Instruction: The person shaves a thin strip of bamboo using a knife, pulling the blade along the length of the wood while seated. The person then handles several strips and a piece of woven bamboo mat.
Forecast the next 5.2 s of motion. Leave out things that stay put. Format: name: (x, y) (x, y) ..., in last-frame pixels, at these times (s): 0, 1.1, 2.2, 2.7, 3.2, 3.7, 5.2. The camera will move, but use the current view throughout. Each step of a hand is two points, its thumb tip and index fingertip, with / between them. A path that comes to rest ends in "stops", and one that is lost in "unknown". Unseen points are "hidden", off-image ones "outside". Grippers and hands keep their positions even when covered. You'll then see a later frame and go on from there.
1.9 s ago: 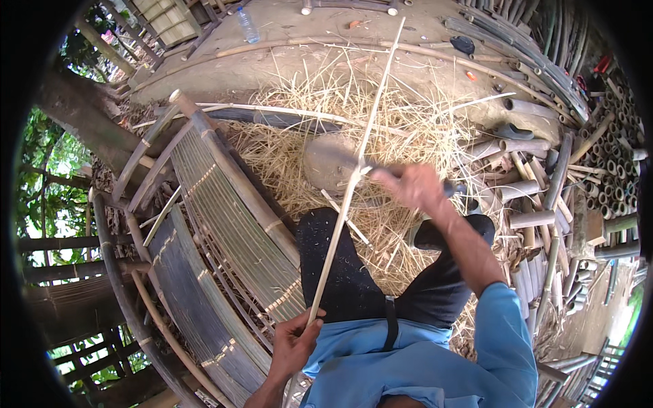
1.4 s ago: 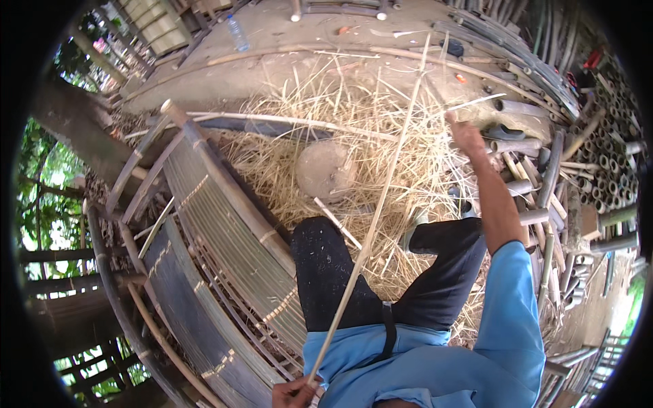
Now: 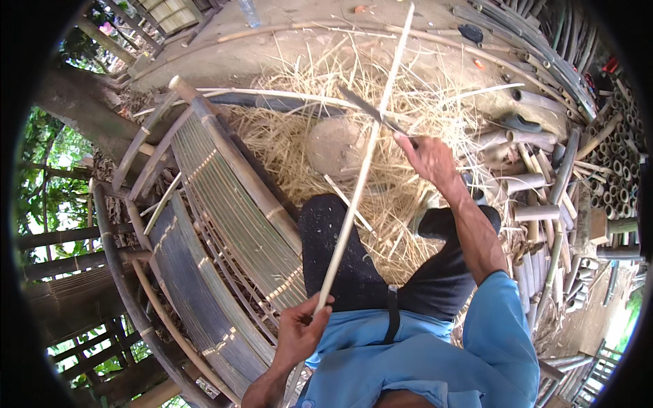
long thin bamboo strip: (357, 194) (341, 187) (318, 228) (330, 207) (339, 195) (351, 192) (206, 301)
large black-handled knife: (386, 121) (397, 115) (329, 232) (354, 175) (359, 172) (403, 107) (332, 251)
left hand: (328, 309)/(333, 300) (298, 316)/(296, 310) (320, 275)/(320, 257) (320, 293)/(324, 280) (302, 326)/(309, 316) (292, 349)/(298, 339) outside/(121, 401)
right hand: (386, 156)/(401, 157) (405, 139)/(414, 148) (343, 246)/(361, 239) (363, 191)/(376, 198) (369, 193)/(383, 188) (409, 122)/(419, 146) (358, 277)/(354, 262)

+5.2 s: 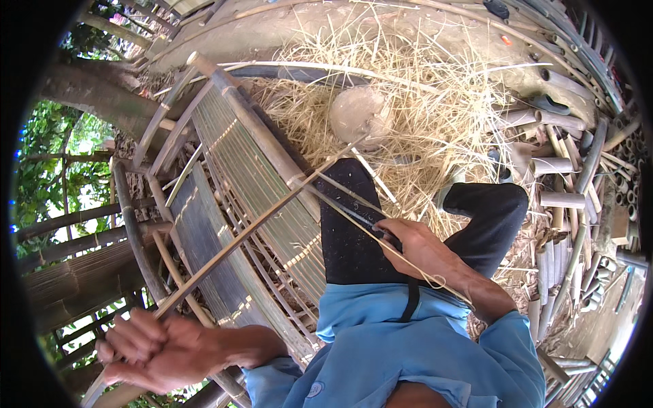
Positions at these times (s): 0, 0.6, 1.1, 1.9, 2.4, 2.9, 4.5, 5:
long thin bamboo strip: (219, 257) (272, 260) (278, 260) (297, 233) (300, 227) (285, 227) (315, 224) (308, 227)
large black-handled knife: (357, 213) (289, 244) (322, 195) (327, 206) (372, 153) (369, 146) (354, 173) (378, 151)
left hand: (111, 374)/(119, 357) (192, 360)/(235, 343) (202, 382)/(232, 354) (182, 368)/(219, 348) (172, 360)/(200, 354) (164, 370)/(183, 345) (209, 379)/(237, 358) (210, 378)/(241, 358)
right hand: (382, 242)/(380, 227) (346, 253)/(352, 247) (365, 223)/(367, 217) (364, 211)/(365, 203) (390, 171)/(387, 164) (393, 169)/(396, 167) (384, 187)/(385, 182) (397, 170)/(400, 165)

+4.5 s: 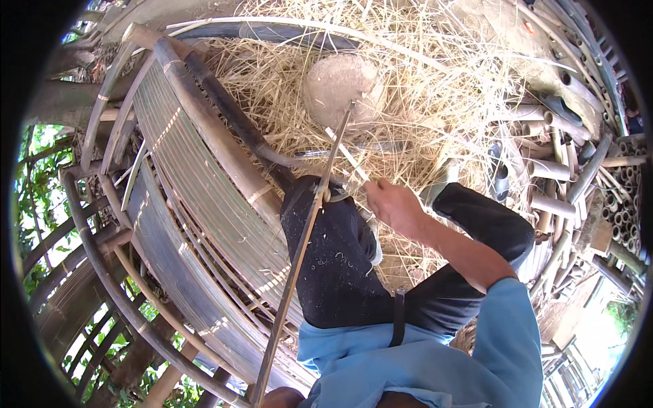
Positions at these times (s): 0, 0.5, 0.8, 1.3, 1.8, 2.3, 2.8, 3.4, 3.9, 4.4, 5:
long thin bamboo strip: (290, 286) (282, 299) (289, 320) (287, 316) (289, 294) (280, 309) (300, 332) (292, 322) (299, 287) (286, 301) (291, 289)
large black-handled knife: (335, 180) (365, 143) (287, 298) (314, 253) (350, 142) (364, 133) (321, 250) (319, 234) (367, 129) (306, 235) (352, 157)
right hand: (372, 200)/(374, 193) (388, 171)/(392, 164) (350, 280)/(355, 272) (351, 254)/(352, 246) (382, 166)/(382, 158) (390, 163)/(391, 156) (356, 261)/(358, 254) (357, 243)/(358, 236) (389, 150)/(390, 144) (355, 233)/(357, 221) (371, 183)/(373, 176)

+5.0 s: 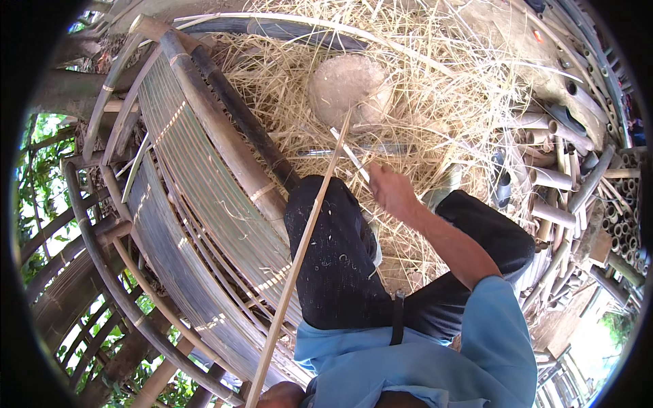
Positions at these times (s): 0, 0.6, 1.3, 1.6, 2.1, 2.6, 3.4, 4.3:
long thin bamboo strip: (288, 290) (296, 307) (264, 335) hidden hidden hidden (370, 167) (223, 228)
large black-handled knife: (352, 158) (322, 186) (375, 159) (332, 33) outside outside (367, 236) (524, 103)
right hand: (370, 184)/(373, 177) (366, 210)/(369, 200) (398, 185)/(406, 179) (303, 177)/(343, 121) (294, 76)/(323, 58) (265, 90)/(309, 65) (419, 277)/(451, 233) (521, 107)/(491, 138)

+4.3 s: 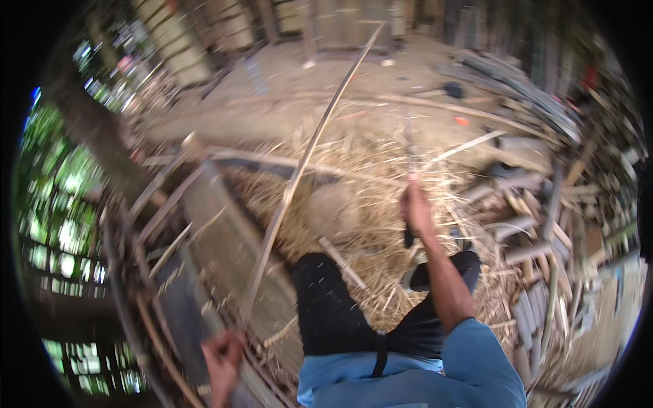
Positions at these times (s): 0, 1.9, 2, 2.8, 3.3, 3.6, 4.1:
long thin bamboo strip: (263, 260) (298, 326) (301, 327) (296, 345) (253, 332) (247, 337) (247, 337)
large black-handled knife: (412, 173) (340, 238) (350, 232) (355, 197) (392, 196) (387, 215) (379, 226)
left hand: (237, 335)/(240, 335) (289, 368)/(294, 366) (290, 372)/(296, 370) (290, 386)/(295, 389) (256, 349)/(267, 357) (229, 323)/(220, 320) (285, 377)/(280, 379)
right hand: (410, 176)/(404, 201) (317, 257)/(325, 248) (324, 244)/(331, 236) (338, 221)/(342, 224) (373, 216)/(374, 218) (371, 235)/(373, 236) (366, 244)/(369, 244)

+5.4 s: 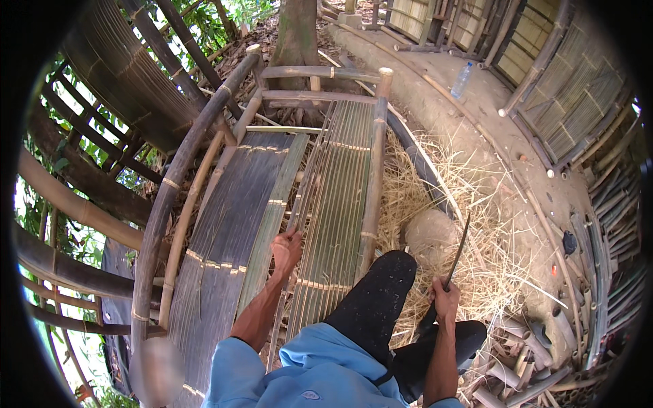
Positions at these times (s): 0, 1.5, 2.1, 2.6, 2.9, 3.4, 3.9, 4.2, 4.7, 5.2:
long thin bamboo strip: (303, 219) (283, 304) (283, 304) (280, 296) stops
large black-handled knife: (453, 268) (267, 250) (292, 236) (293, 228) stops
dark bamboo strip: (293, 222) (263, 308) (262, 308) (259, 305) (259, 303) (259, 310) (260, 304) (263, 301) (262, 293) (263, 303)
small bamboo sliver: hidden hidden hidden hidden (319, 260) (324, 227) hidden hidden hidden hidden
left hand: (299, 233)/(294, 229) (281, 346)/(275, 331) (276, 331)/(269, 323) (274, 333)/(268, 327) (273, 334)/(269, 328) (290, 337)/(285, 331) (276, 338)/(272, 334) (271, 329)/(268, 334) (263, 319)/(257, 329) (278, 325)/(271, 330)
right hand: (435, 278)/(433, 282) (338, 253)/(343, 249) (328, 242)/(337, 224) (287, 277)/(287, 275) (317, 243)/(313, 248) (338, 213)/(334, 215) (317, 286)/(319, 291) (312, 241)/(315, 228) (397, 202)/(395, 196) (285, 251)/(291, 241)

